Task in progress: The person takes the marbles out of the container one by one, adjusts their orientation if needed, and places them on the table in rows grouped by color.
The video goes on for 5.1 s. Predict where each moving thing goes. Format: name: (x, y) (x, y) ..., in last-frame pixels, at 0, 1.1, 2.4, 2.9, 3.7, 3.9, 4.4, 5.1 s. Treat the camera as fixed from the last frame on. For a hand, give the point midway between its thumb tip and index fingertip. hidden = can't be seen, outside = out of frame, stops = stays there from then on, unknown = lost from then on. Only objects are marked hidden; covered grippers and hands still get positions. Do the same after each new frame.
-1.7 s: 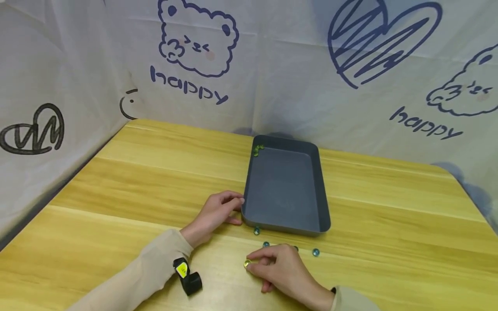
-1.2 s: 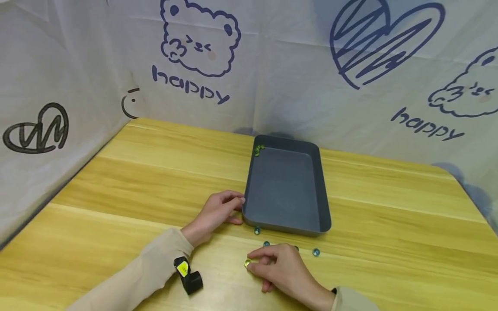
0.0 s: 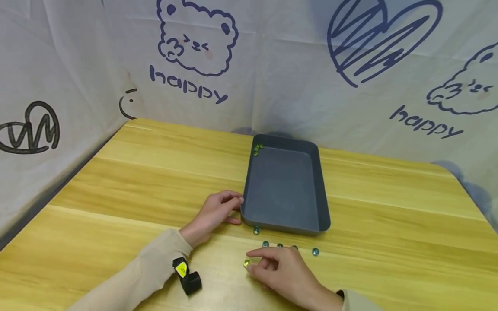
yellow glass marble: (256, 154) (256, 154) (256, 154) (256, 154) (254, 155) (255, 154) (265, 143) (270, 153)
right hand: (245, 256) (296, 150) (257, 150) (256, 151) (252, 155) (253, 153) (262, 144) (266, 155)

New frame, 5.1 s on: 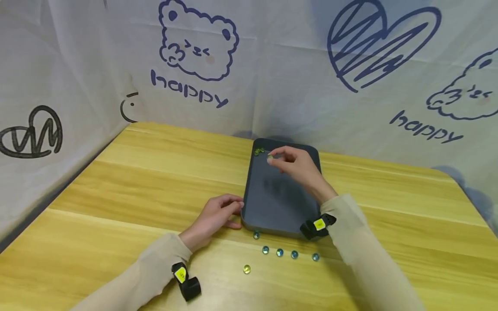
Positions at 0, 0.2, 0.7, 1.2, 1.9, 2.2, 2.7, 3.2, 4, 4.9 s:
yellow glass marble: (270, 157) (273, 161) (279, 174) (276, 183) (279, 207) (275, 223) (276, 236) (274, 254) (266, 272) (264, 272)
right hand: (266, 159) (269, 163) (275, 173) (272, 181) (273, 206) (270, 221) (272, 233) (268, 248) (260, 268) (256, 269)

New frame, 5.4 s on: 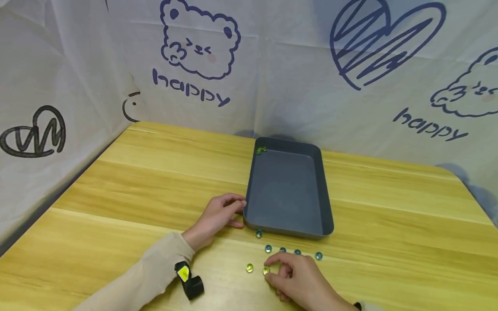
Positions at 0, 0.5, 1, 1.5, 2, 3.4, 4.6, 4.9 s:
right hand: (259, 267) (259, 267) (259, 267) (262, 264) (277, 218) (274, 145) (258, 153) (257, 154)

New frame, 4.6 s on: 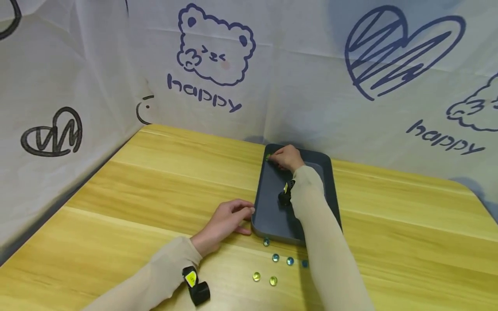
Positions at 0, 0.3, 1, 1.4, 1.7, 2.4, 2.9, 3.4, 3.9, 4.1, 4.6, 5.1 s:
yellow glass marble: (268, 159) (268, 160) (268, 161) (268, 163) (269, 162) (277, 148) (277, 139) (278, 156) (287, 173) (288, 180) (289, 189) (288, 199)
right hand: (267, 159) (266, 160) (264, 163) (264, 162) (264, 162) (272, 149) (271, 141) (274, 158) (280, 173) (282, 179) (282, 189) (283, 199)

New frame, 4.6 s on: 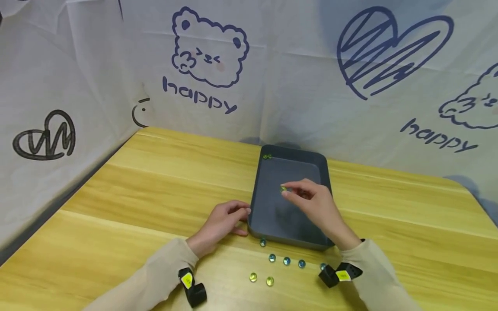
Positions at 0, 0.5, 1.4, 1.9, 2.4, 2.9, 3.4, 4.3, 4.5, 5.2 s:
yellow glass marble: (283, 189) (282, 200) (294, 240) (293, 256) (293, 277) (290, 287) stops
right hand: (278, 189) (278, 199) (289, 235) (287, 253) (288, 271) (284, 278) (284, 281) (281, 276) stops

